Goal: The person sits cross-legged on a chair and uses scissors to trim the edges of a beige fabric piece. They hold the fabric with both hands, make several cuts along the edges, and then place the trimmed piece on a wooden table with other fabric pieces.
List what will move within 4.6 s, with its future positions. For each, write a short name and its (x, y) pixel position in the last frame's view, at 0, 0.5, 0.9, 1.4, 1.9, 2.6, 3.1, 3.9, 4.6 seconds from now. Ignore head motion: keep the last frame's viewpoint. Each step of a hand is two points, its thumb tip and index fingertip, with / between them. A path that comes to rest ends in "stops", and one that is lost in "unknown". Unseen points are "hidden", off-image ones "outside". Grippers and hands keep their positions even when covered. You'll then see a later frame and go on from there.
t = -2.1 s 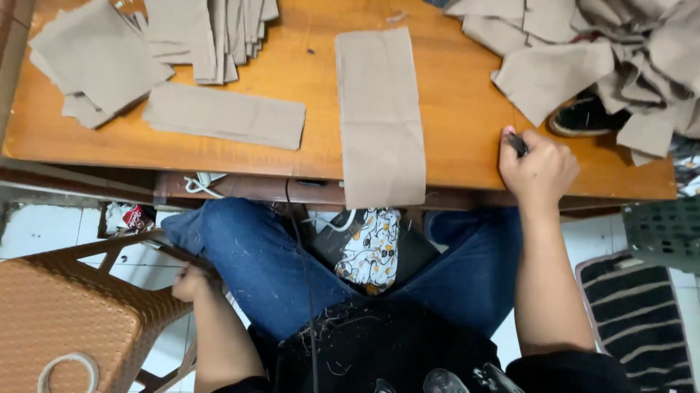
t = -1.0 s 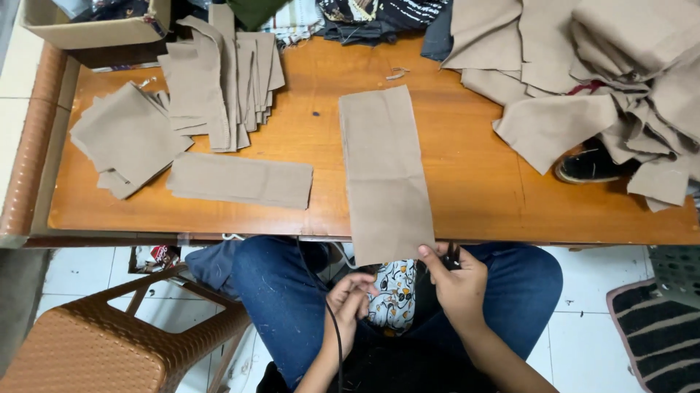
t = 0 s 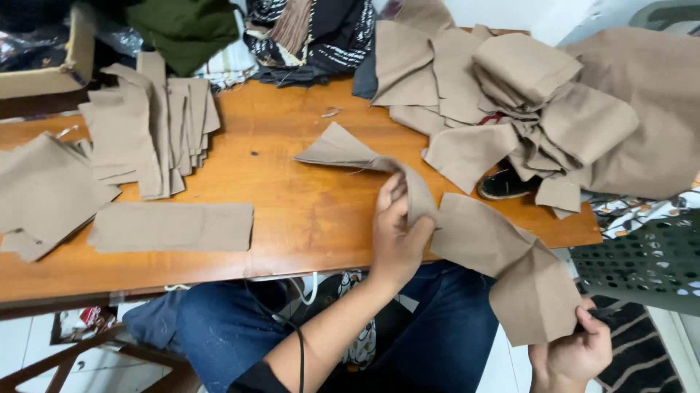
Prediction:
black thread snips: (596, 313) (534, 348) (448, 308) (423, 307) (394, 310) (386, 307) (393, 306) (388, 326) (400, 307)
creased beige fabric strip: (512, 262) (464, 335) (367, 331) (352, 240) (334, 244) (327, 226) stops
long beige fabric strip: (377, 166) (459, 162) stops
left hand: (429, 218)/(432, 213) (442, 258)/(435, 256) (325, 305)/(370, 317) (318, 178)/(315, 162) (332, 186)/(320, 185) (362, 208)/(349, 159) (357, 359)/(350, 357) (372, 309)/(365, 302) (373, 304)/(363, 291)
right hand: (588, 314)/(575, 317) (518, 355)/(525, 361) (437, 321)/(444, 328) (413, 292)/(414, 297) (376, 300)/(380, 306) (369, 299)/(367, 311) (377, 298)/(376, 302) (396, 312)/(372, 330) (379, 311)/(378, 301)

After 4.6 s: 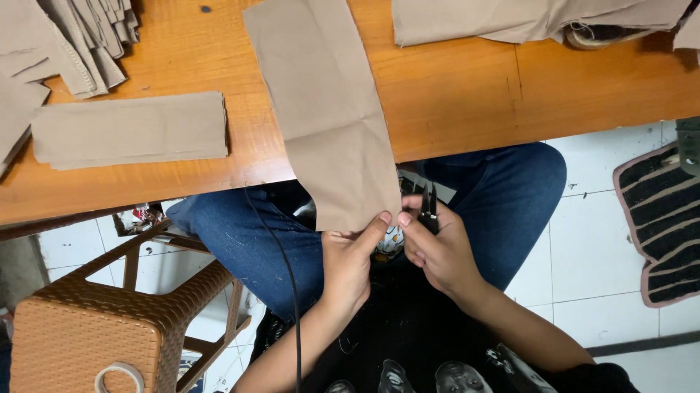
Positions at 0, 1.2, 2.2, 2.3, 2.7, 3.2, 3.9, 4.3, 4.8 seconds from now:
black thread snips: (428, 212) (433, 206) (416, 251) stops
creased beige fabric strip: (326, 109) (324, 119) (330, 121) (330, 122) (331, 123) (331, 124) stops
left hand: (393, 212)/(380, 195) (383, 217)/(365, 197) (397, 219)/(375, 194) (397, 219)/(375, 194) (397, 220)/(377, 193) (398, 221)/(377, 194) (400, 227)/(379, 201) stops
right hand: (401, 218)/(400, 204) (420, 205)/(404, 214) (417, 218)/(408, 253) (417, 218)/(408, 254) (418, 219)/(409, 255) (417, 220)/(409, 256) (419, 217)/(409, 255) stops

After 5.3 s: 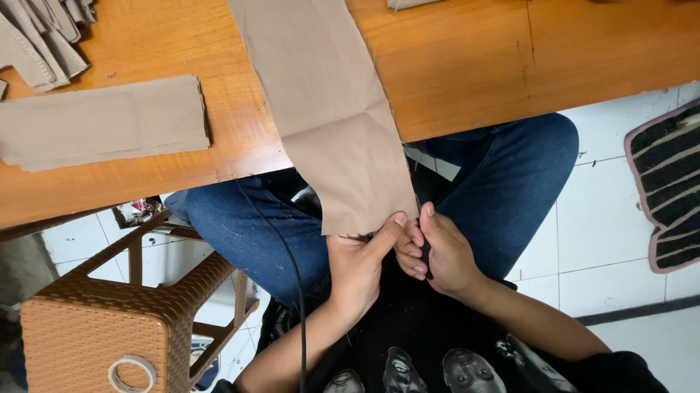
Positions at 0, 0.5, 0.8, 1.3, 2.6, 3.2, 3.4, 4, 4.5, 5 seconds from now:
black thread snips: (423, 242) (434, 198) (437, 198) (438, 201) (433, 240) (430, 244) (429, 242) (429, 243) (426, 241) (428, 235)
creased beige fabric strip: (327, 109) (340, 113) (339, 112) (337, 114) (338, 124) (334, 129) stops
left hand: (407, 219)/(383, 188) (389, 232)/(371, 196) (330, 218)/(339, 187) (387, 199)/(391, 188) (422, 216)/(391, 177) (416, 217)/(387, 181) (415, 220)/(389, 185) (415, 224)/(391, 188) (414, 225)/(390, 188) (420, 232)/(397, 194)
right hand: (426, 202)/(417, 244) (412, 203)/(407, 200) (415, 205)/(412, 202) (414, 206)/(411, 205) (442, 216)/(413, 247) (431, 211)/(419, 252) (431, 208)/(420, 249) (433, 211)/(413, 251) (432, 211)/(401, 243) (435, 209)/(414, 255)

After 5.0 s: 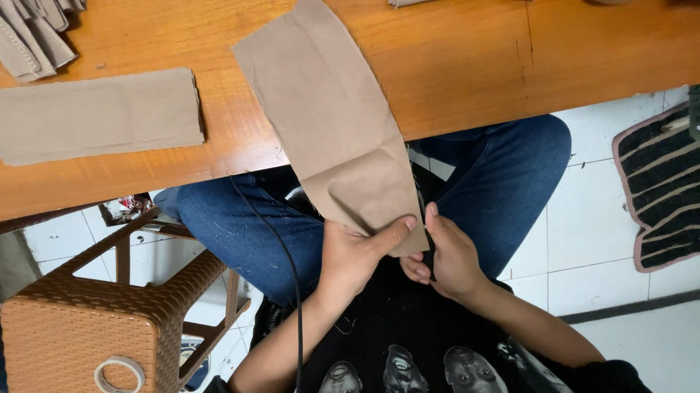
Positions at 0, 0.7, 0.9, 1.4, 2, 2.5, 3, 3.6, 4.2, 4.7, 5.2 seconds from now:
black thread snips: (425, 235) (424, 215) (423, 210) (427, 217) (423, 203) (422, 200) (425, 201) (425, 215) (423, 212) stops
creased beige fabric strip: (335, 131) (339, 133) (340, 134) (342, 137) (343, 140) stops
left hand: (418, 231)/(395, 194) (417, 231)/(407, 200) (418, 231)/(407, 200) (419, 234)/(411, 203) (417, 229)/(411, 205) (426, 233)/(420, 213) (422, 242)/(419, 224) (408, 237)/(408, 219) stops
right hand: (434, 209)/(412, 255) (434, 207)/(404, 250) (433, 209)/(400, 246) (436, 207)/(402, 245) (435, 205)/(401, 244) (435, 202)/(402, 242) (437, 198)/(406, 234) (437, 195)/(408, 237) (436, 194)/(412, 242) (432, 195)/(401, 244) (430, 188)/(398, 238)

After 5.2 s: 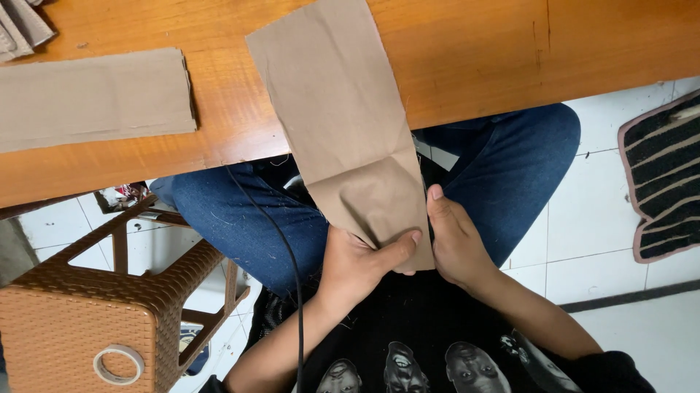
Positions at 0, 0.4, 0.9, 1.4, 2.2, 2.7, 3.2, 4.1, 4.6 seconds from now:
black thread snips: (427, 202) (430, 213) (429, 206) (431, 207) (426, 192) (430, 199) (428, 188) (432, 193) (428, 183)
creased beige fabric strip: (345, 133) (346, 135) (349, 137) (352, 138) (352, 140) (353, 141) (355, 145) (357, 149) (357, 151)
left hand: (407, 234)/(410, 213) (406, 233)/(412, 218) (407, 239)/(414, 222) (409, 244)/(415, 225) (410, 246)/(417, 231) (409, 246)/(414, 226) (413, 253)/(417, 233) (425, 257)/(412, 226) (423, 258)/(408, 225)
right hand: (436, 180)/(402, 232) (446, 186)/(422, 238) (440, 181)/(404, 223) (445, 178)/(413, 221) (440, 173)/(401, 206) (441, 168)/(404, 201) (445, 161)/(400, 191) (440, 161)/(407, 187) (438, 152)/(399, 187)

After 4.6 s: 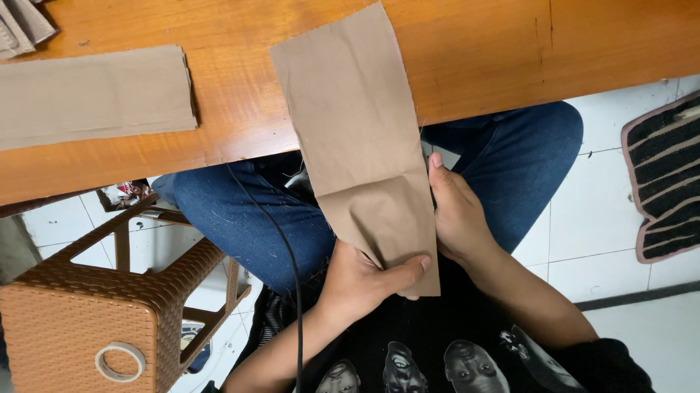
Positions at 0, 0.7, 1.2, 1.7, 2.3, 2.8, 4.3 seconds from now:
black thread snips: (429, 180) (433, 184) (428, 201) (411, 235) (461, 255) (412, 179) (416, 177)
creased beige fabric strip: (358, 148) (350, 165) (355, 180) (324, 206) (337, 212) (316, 184) (329, 152)
left hand: (423, 256)/(409, 222) (420, 257)/(406, 220) (358, 210)/(376, 188) (316, 229)/(323, 190) (326, 219)/(330, 188) (308, 195)/(307, 154) (346, 185)/(350, 145)
right hand: (440, 150)/(400, 184) (431, 185)/(413, 195) (407, 210)/(406, 217) (384, 244)/(393, 245) (440, 244)/(421, 242) (373, 183)/(378, 175) (382, 181)/(383, 178)

